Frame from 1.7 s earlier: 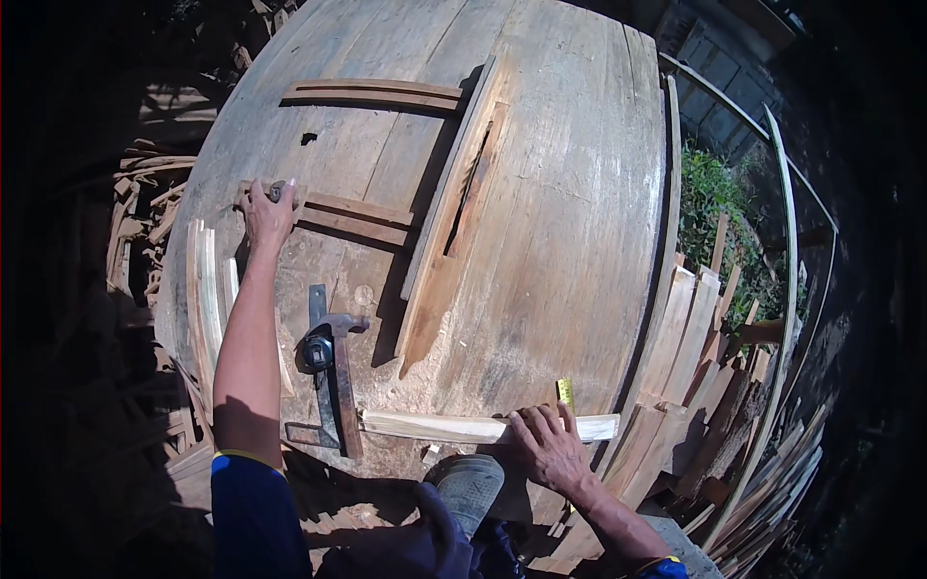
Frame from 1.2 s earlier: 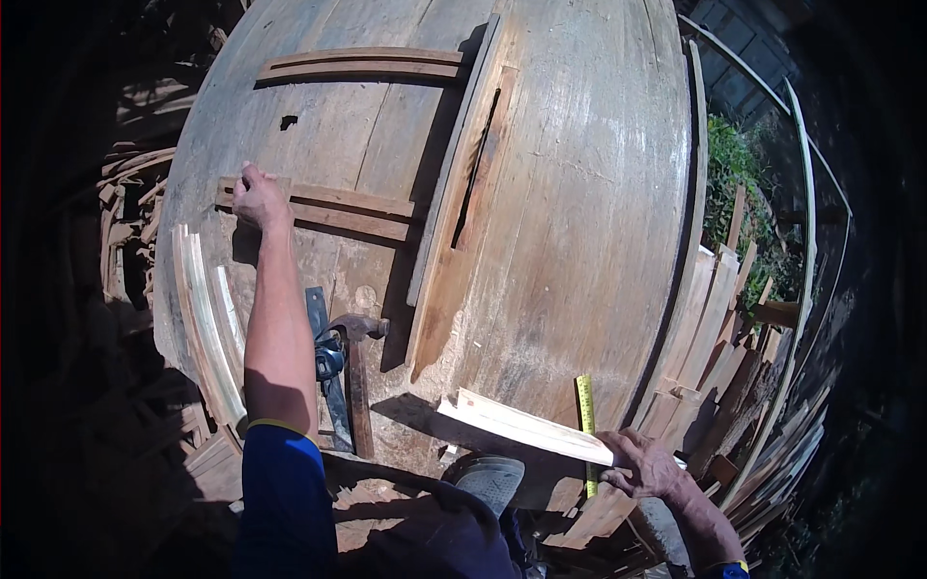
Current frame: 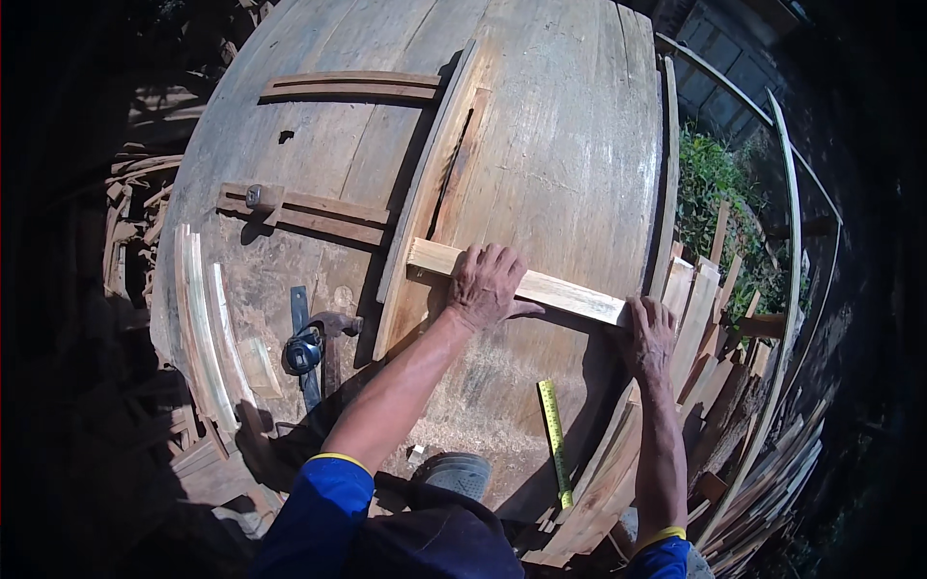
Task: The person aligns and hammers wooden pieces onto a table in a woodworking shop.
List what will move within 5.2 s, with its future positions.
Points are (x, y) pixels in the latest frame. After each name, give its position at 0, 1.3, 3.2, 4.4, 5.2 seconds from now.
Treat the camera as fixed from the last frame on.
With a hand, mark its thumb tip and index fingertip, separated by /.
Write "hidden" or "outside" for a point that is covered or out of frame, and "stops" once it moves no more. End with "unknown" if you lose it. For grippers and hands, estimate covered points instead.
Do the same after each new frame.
pale wooden plank: (527, 285) (541, 223) (550, 183) (534, 288) (536, 256)
left hand: (538, 311)/(521, 264) (555, 251)/(529, 204) (561, 208)/(536, 163) (537, 311)/(541, 270) (543, 281)/(527, 237)

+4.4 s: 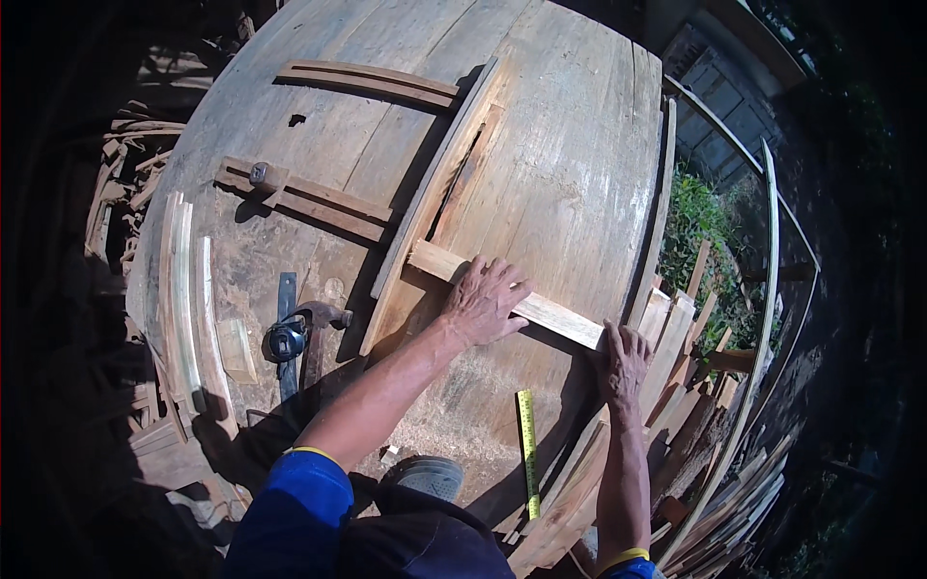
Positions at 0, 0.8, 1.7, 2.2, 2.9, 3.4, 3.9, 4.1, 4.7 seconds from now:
pale wooden plank: (519, 303) (524, 273) (529, 247) (532, 236) (535, 223) (536, 213) (542, 204) (543, 200) (560, 186)
left hand: (521, 325)/(529, 286) (529, 297)/(518, 253) (538, 271)/(526, 227) (541, 259)/(530, 217) (542, 246)/(533, 203) (545, 236)/(537, 195) (548, 224)/(542, 182) (549, 219)/(545, 177) (551, 197)/(564, 164)
right hand: (591, 354)/(612, 320) (598, 324)/(615, 292) (606, 300)/(622, 269) (608, 291)/(625, 260) (611, 277)/(627, 247) (613, 268)/(629, 239) (616, 259)/(632, 230) (616, 256)/(633, 228) (610, 258)/(634, 236)

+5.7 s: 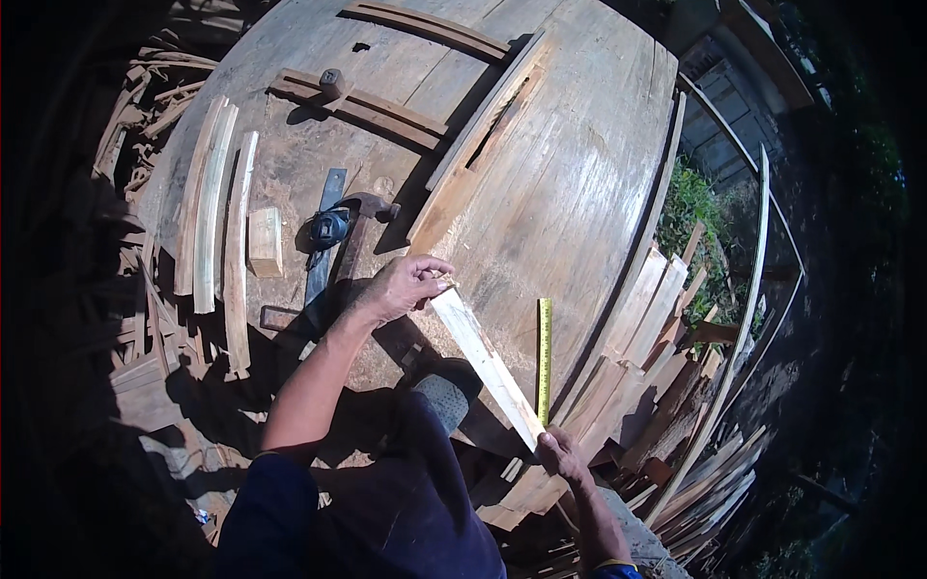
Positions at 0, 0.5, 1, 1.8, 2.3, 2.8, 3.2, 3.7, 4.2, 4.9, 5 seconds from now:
pale wooden plank: (490, 368) (479, 305) (505, 305) (491, 322) stops
black and blue tape measure: (329, 227) (329, 227) (329, 227) (329, 227) (314, 228) (397, 398) (346, 364) (348, 354) stops
yellow measuring tape strip: (543, 365) (543, 365) (550, 393) (551, 401) stops
left hand: (449, 283)/(454, 275) (381, 281)/(375, 282) (372, 289)/(381, 286) (306, 248)/(282, 218) (329, 238)/(309, 211) (410, 416)/(407, 379) (360, 365)/(358, 354) (370, 343)/(365, 338) (370, 344)/(369, 341) stops
right hand: (544, 435)/(544, 444) (577, 325)/(579, 295) (534, 423)/(544, 400) (501, 357)/(505, 336) (420, 354)/(418, 327) (421, 409)/(425, 390) (594, 325)/(593, 328) (607, 311)/(605, 308) (614, 307)/(606, 309) stops

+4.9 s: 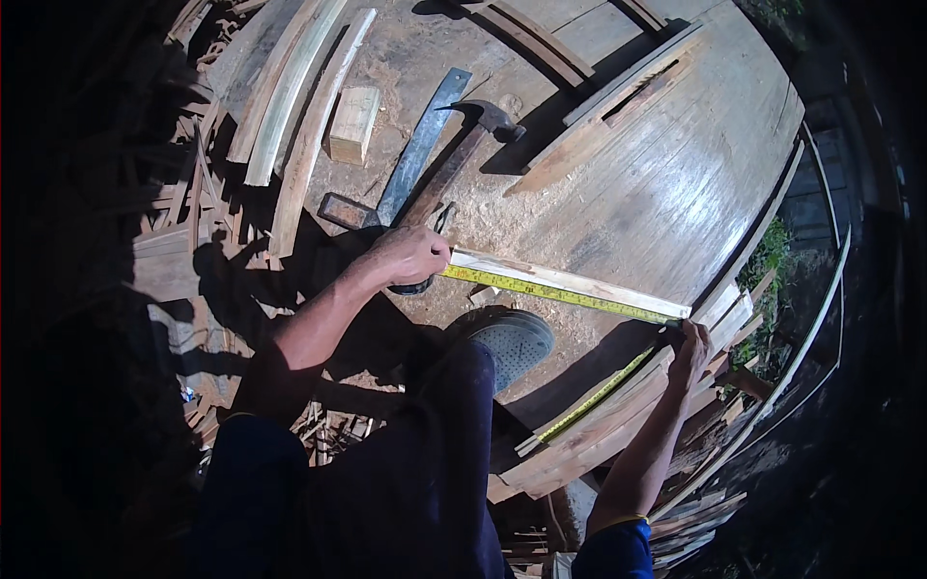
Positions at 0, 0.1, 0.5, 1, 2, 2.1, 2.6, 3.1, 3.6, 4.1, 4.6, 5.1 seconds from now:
claw hammer: (452, 168) (452, 168) (452, 168) (452, 168) (462, 157) (475, 151) (465, 160) (603, 244) (596, 165) (597, 165) (609, 171) (612, 190)
black and blue tape measure: (414, 272) (416, 273) (413, 271) (417, 276) (347, 285) (332, 283) (332, 200) hidden hidden hidden hidden hidden
left hand: (442, 269)/(442, 263) (442, 269)/(442, 264) (441, 265)/(440, 262) (445, 262)/(445, 265) (383, 276)/(384, 266) (370, 267)/(369, 256) (366, 203)/(353, 176) (492, 110)/(508, 75) (554, 96)/(583, 75) stops
right hand: (692, 321)/(683, 322) (692, 323)/(684, 323) (690, 322)/(683, 321) (689, 321)/(683, 321) (466, 180)/(478, 165) (436, 181)/(457, 165) (450, 191)/(480, 152) (596, 259)/(574, 263) (586, 174)/(574, 168) (588, 176)/(575, 171) (597, 178)/(583, 176) (595, 202)/(590, 192)

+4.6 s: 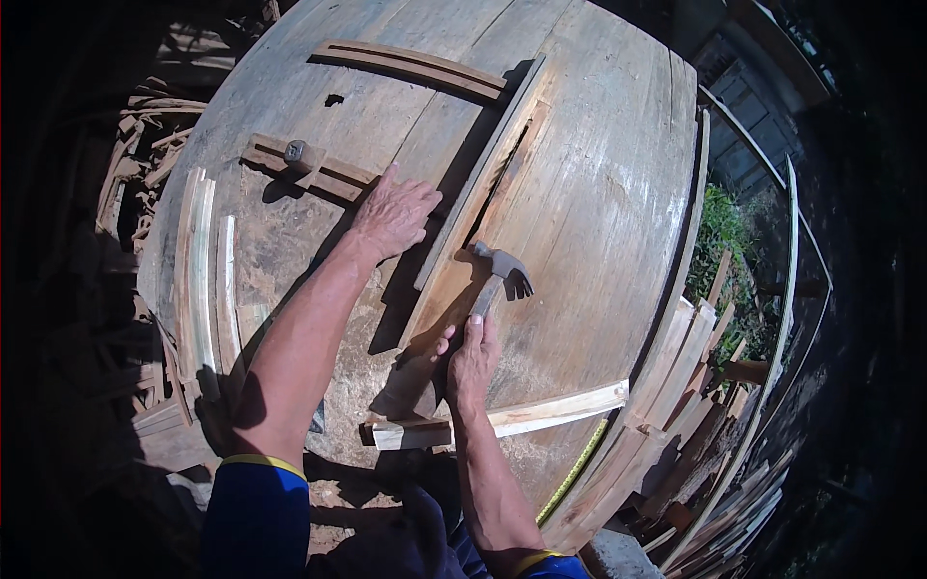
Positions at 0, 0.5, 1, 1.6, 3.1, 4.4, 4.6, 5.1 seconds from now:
pale wooden plank: (510, 420) (510, 420) (510, 420) (510, 420) (543, 330) (564, 267) (569, 260) (570, 248)
claw hammer: (482, 307) (491, 326) (482, 319) (363, 337) (358, 323) stops
left hand: (417, 233)/(436, 197) (417, 230)/(435, 195) (419, 233)/(436, 197) (303, 125)/(297, 140) (523, 348)/(540, 321) (567, 290)/(551, 248) (572, 281)/(555, 240) (575, 272)/(558, 229)
right hand: (477, 312)/(466, 314) (483, 339)/(479, 326) (471, 334)/(467, 320) (359, 368)/(377, 336) (610, 392)/(625, 364) (630, 321)/(648, 288) (635, 313)/(653, 281) (638, 303)/(656, 271)

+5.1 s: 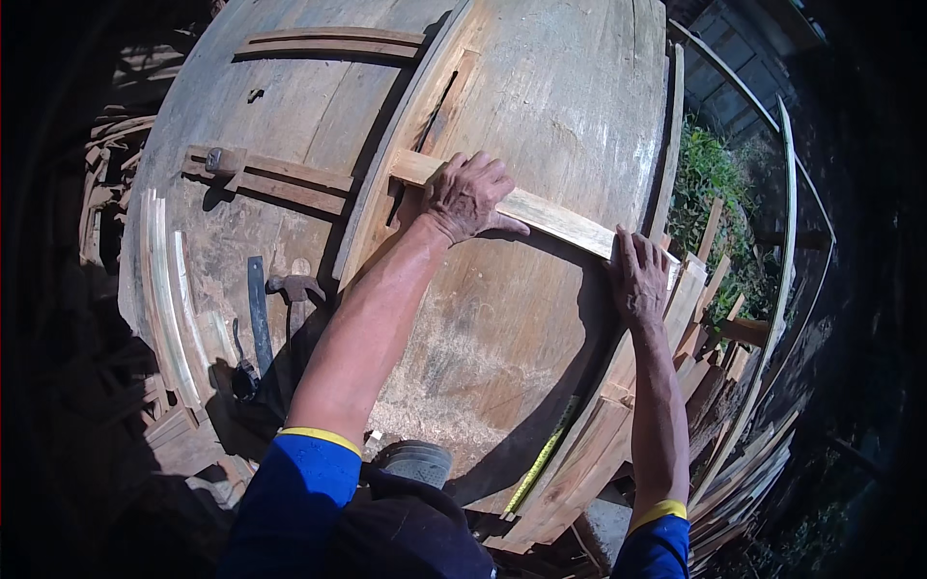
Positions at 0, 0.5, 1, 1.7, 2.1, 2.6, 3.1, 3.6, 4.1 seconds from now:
pale wooden plank: (524, 207) (528, 195) (531, 185) (536, 169) (541, 150) (566, 136) (558, 307) (527, 270) (529, 240)
left hand: (526, 236)/(503, 189) (530, 221)/(510, 173) (534, 211)/(515, 163) (539, 193)/(519, 147) (544, 174)/(529, 128) (551, 139)/(560, 99) (560, 325)/(584, 288) (512, 297)/(503, 254) (524, 267)/(505, 221)
right hand: (608, 264)/(625, 227) (613, 253)/(629, 216) (617, 245)/(632, 207) unknown

